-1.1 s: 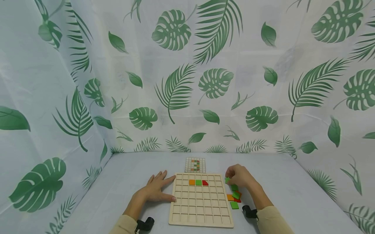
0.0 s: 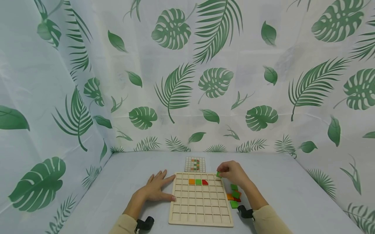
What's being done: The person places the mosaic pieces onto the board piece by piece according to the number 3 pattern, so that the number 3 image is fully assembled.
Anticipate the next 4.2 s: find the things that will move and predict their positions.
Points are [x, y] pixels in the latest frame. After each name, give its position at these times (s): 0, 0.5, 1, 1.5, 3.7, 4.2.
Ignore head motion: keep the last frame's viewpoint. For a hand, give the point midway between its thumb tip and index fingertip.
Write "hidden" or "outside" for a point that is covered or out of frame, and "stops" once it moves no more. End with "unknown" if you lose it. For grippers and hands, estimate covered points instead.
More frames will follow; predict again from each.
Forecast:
green square tile: [219, 175] [214, 178] [210, 180] [207, 183] [206, 189] [206, 188]
right hand: [224, 173] [219, 175] [215, 177] [212, 180] [211, 187] [211, 188]

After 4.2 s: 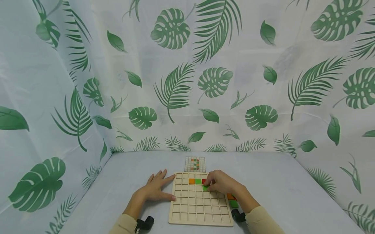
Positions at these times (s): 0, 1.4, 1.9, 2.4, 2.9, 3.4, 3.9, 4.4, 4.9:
orange square tile: [230, 197] [230, 197] [230, 197] [230, 197] [229, 196] [229, 193] [228, 191] [228, 191] [227, 186]
right hand: [211, 188] [219, 183] [228, 186] [233, 192] [234, 195] [233, 193] [233, 190] [233, 190] [232, 185]

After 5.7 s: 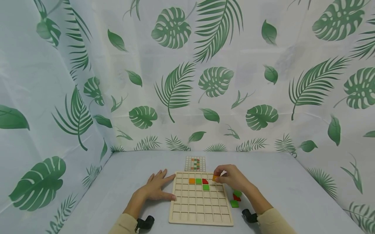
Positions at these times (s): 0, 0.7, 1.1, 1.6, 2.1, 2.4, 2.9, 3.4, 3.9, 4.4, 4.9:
orange square tile: [216, 177] [209, 179] [207, 183] [206, 189] [206, 191] stops
right hand: [220, 177] [214, 178] [212, 182] [212, 187] [211, 189] [211, 191] [212, 192] [212, 193] [212, 194] [212, 191] [220, 180]

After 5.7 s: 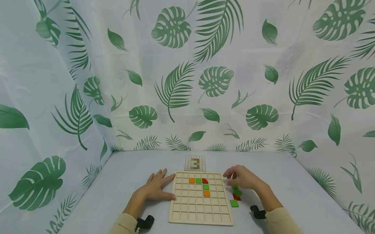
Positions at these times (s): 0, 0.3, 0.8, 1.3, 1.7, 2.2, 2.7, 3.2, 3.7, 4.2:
green square tile: [235, 187] [235, 186] [234, 185] [233, 186] [232, 184] [230, 183] [227, 181] [223, 175] [217, 174] [211, 175]
right hand: [230, 180] [233, 183] [238, 185] [237, 186] [236, 185] [235, 184] [232, 181] [229, 174] [222, 173] [216, 175]

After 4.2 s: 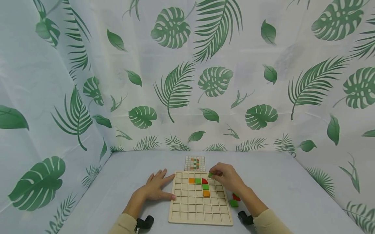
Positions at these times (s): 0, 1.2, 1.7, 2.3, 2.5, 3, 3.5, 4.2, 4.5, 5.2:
green square tile: [211, 175] [203, 184] [200, 188] [200, 191] stops
right hand: [216, 175] [209, 182] [206, 186] [206, 189] [205, 189] [205, 191] [205, 192] [204, 193] [203, 191] [210, 181]

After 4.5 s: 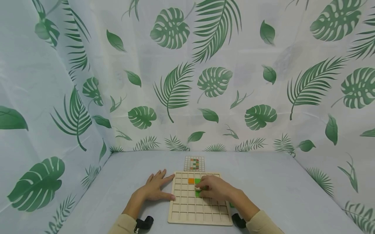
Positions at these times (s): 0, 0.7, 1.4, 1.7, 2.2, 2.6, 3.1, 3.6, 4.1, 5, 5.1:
green square tile: hidden hidden [237, 192] [237, 192] [237, 192] [237, 192] [236, 192] [235, 192] [236, 192] [222, 185] [220, 184]
right hand: [203, 191] [209, 182] [220, 178] [225, 179] [229, 184] [238, 190] [242, 192] [241, 193] [241, 192] [226, 183] [225, 182]

